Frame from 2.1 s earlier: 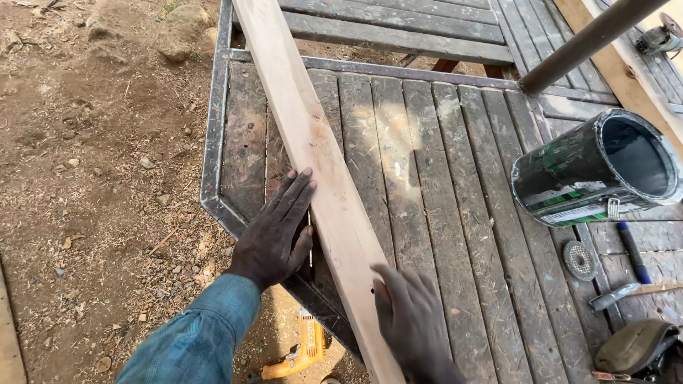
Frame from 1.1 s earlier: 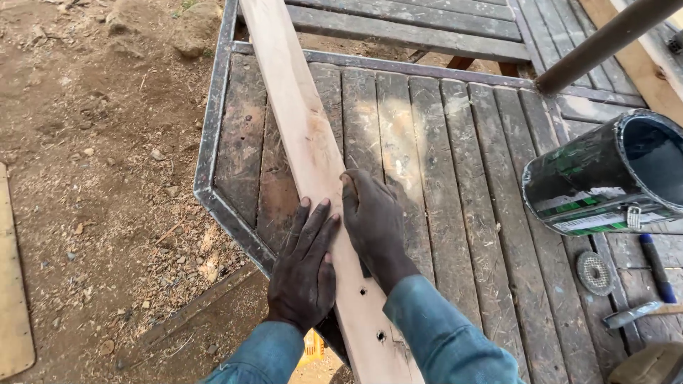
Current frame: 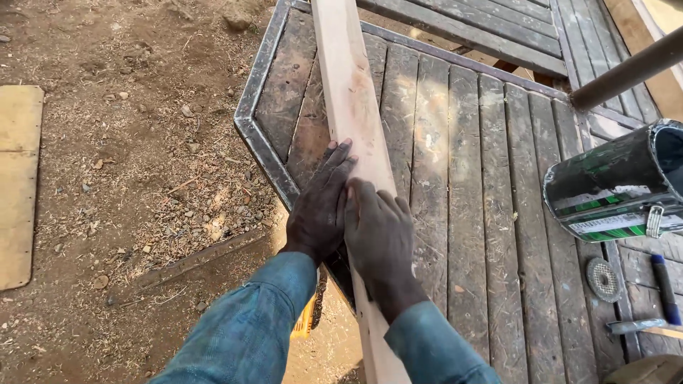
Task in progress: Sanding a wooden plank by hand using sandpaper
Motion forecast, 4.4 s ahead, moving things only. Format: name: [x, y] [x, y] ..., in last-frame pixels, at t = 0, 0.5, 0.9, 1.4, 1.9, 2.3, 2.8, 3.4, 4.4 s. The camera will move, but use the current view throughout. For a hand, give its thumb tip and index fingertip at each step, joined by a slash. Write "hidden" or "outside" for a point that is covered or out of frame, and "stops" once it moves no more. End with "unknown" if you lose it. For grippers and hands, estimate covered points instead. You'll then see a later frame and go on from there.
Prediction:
long pale wooden plank: [365, 144] [354, 144] [359, 150] [365, 168] [371, 181] [364, 173] [369, 177] [376, 185] [383, 216]
dark piece of sandpaper: hidden hidden hidden hidden hidden [386, 299] [399, 313] [405, 327] hidden
left hand: [351, 186]/[354, 157] [346, 185]/[352, 160] [342, 185]/[351, 158] [342, 184]/[351, 159] [344, 186]/[354, 161] [343, 186]/[352, 160] [344, 188]/[354, 162] [358, 192]/[365, 176] [366, 240]/[383, 203]
right hand: [349, 194]/[349, 185] [344, 204]/[346, 189] [357, 325]/[364, 310] [394, 367]/[387, 356] [387, 339]/[386, 325] [370, 204]/[371, 200] [383, 216]/[382, 214] [388, 227]/[389, 221] [399, 351]/[401, 339]

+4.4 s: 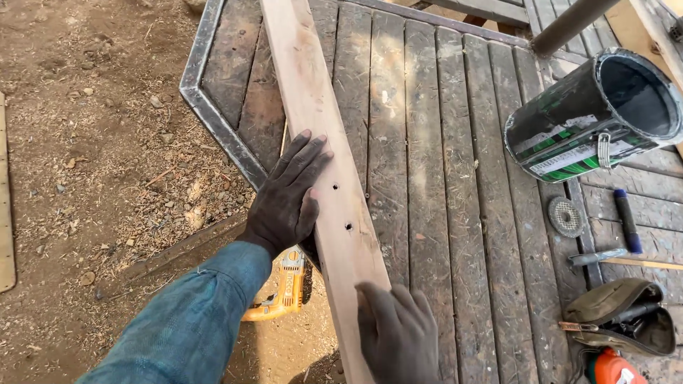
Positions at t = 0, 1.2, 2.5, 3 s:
long pale wooden plank: [331, 165] [334, 185] [342, 201] [345, 207]
right hand: [358, 295]/[361, 285] [315, 277]/[321, 268] [341, 300]/[344, 300] [376, 290]/[378, 283]

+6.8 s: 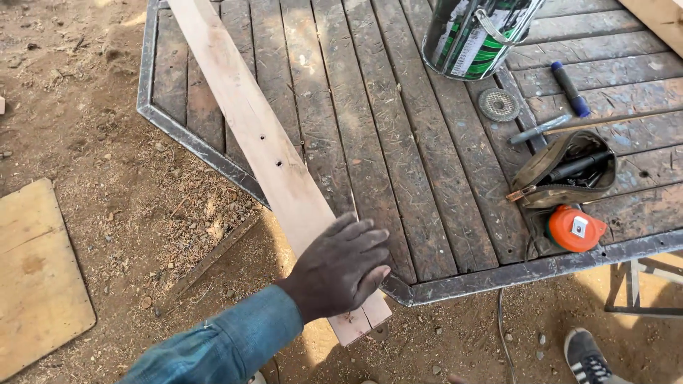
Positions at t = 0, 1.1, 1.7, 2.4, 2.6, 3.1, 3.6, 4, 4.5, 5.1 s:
long pale wooden plank: [269, 149] [241, 107] [254, 98] [264, 129] [264, 130] [268, 132] [276, 140] [281, 142] [280, 143] [267, 143]
dark piece of sandpaper: hidden [372, 351] [378, 323] [385, 295] [343, 330] [358, 328] [338, 339] [345, 334] [375, 319] [328, 359]
left hand: [389, 269]/[381, 248] [396, 276]/[382, 270] [400, 272]/[391, 270] [398, 272]/[401, 270] [398, 273]/[398, 267] [400, 272]/[401, 270] [402, 270]/[402, 264] [400, 270]/[401, 264] [399, 270]/[395, 267] [380, 284]/[384, 278]

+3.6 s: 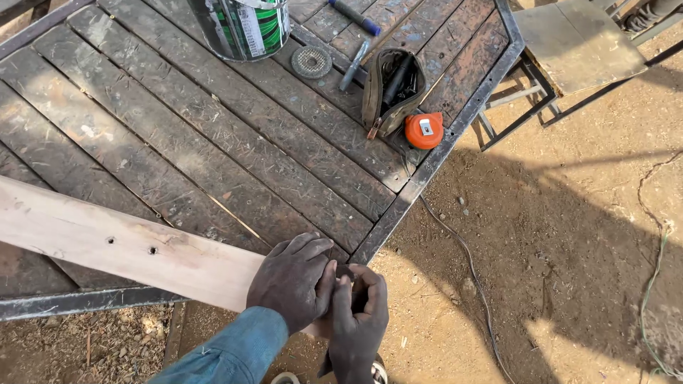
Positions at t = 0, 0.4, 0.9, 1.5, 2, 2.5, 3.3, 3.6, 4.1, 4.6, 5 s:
long pale wooden plank: [128, 247] [134, 248] [133, 250] [118, 261] [119, 254] [135, 254] [111, 252] [119, 249] [120, 252] [157, 267] [173, 281]
dark piece of sandpaper: [326, 363] [328, 353] [342, 319] [330, 383] [328, 348] [333, 337] [315, 366] [327, 342] [321, 379] [313, 378] [315, 363]
left hand: [335, 264]/[333, 254] [333, 266]/[332, 256] [333, 266]/[330, 262] [326, 289]/[328, 278] [324, 293]/[329, 276] [326, 293]/[325, 285] [327, 294]/[327, 285] [328, 291]/[329, 282] [329, 291]/[324, 288] [325, 294]/[320, 290] [329, 298]/[317, 299]
right hand: [351, 277]/[353, 267] [356, 264]/[356, 258] [362, 242]/[362, 237] [362, 300]/[367, 290] [349, 266]/[354, 256] [364, 261]/[363, 256] [353, 281]/[359, 271] [358, 270]/[369, 261] [372, 315]/[374, 305] [374, 320]/[373, 314] [367, 315]/[365, 313]

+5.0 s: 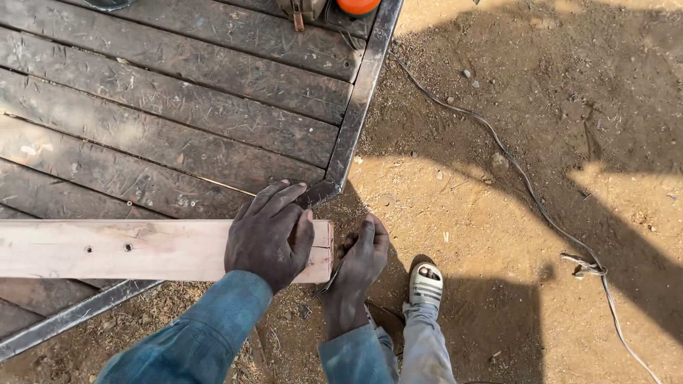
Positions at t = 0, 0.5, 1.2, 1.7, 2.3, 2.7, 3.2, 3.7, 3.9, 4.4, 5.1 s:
long pale wooden plank: [133, 250] [152, 254] [173, 242] [160, 238] [152, 233] [150, 229] [148, 229] [154, 229] [156, 231] [161, 221] [161, 221]
dark piece of sandpaper: [332, 279] [325, 292] [316, 295] [327, 284] [331, 281] [333, 273] [330, 279] [333, 274] stops
left hand: [309, 215]/[302, 221] [329, 234]/[328, 221] [326, 231]/[325, 220] [328, 228]/[323, 218] [326, 227]/[322, 217] [327, 227]/[321, 220] [327, 226]/[323, 217] [327, 225]/[325, 214] [327, 225]/[326, 215] [330, 226]/[328, 215] [328, 244]/[329, 225]
right hand: [369, 220]/[368, 220] [370, 221]/[368, 219] [368, 229]/[365, 225] [363, 218]/[360, 214] [366, 218]/[366, 213] [376, 224]/[375, 219] [364, 217]/[363, 211] [354, 201]/[344, 203] [344, 198]/[335, 200] [307, 226]/[313, 226] [324, 226]/[323, 222]

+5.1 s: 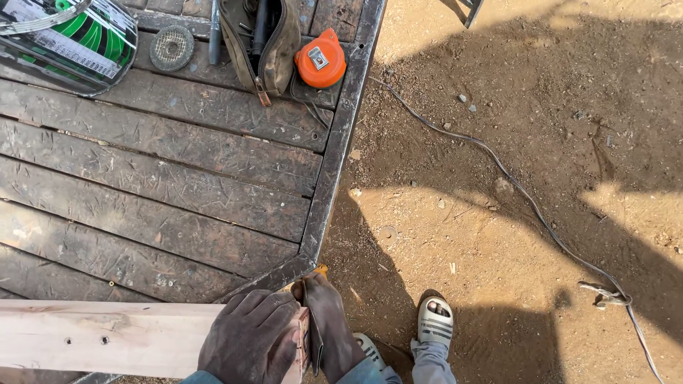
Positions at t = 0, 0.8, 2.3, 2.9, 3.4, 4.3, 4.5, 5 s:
long pale wooden plank: [115, 338] [122, 340] [110, 349] [112, 349] [104, 362] [100, 355] [97, 359] [93, 357]
dark piece of sandpaper: [315, 341] [313, 364] [313, 358] [319, 367] [314, 369] [318, 371] [316, 378] [319, 380]
left hand: [295, 337]/[298, 311] [293, 336]/[297, 312] [297, 334]/[301, 314] [297, 336]/[295, 314] [292, 336]/[291, 318] [291, 339]/[292, 325] [291, 353]/[285, 347] [293, 355]/[290, 341]

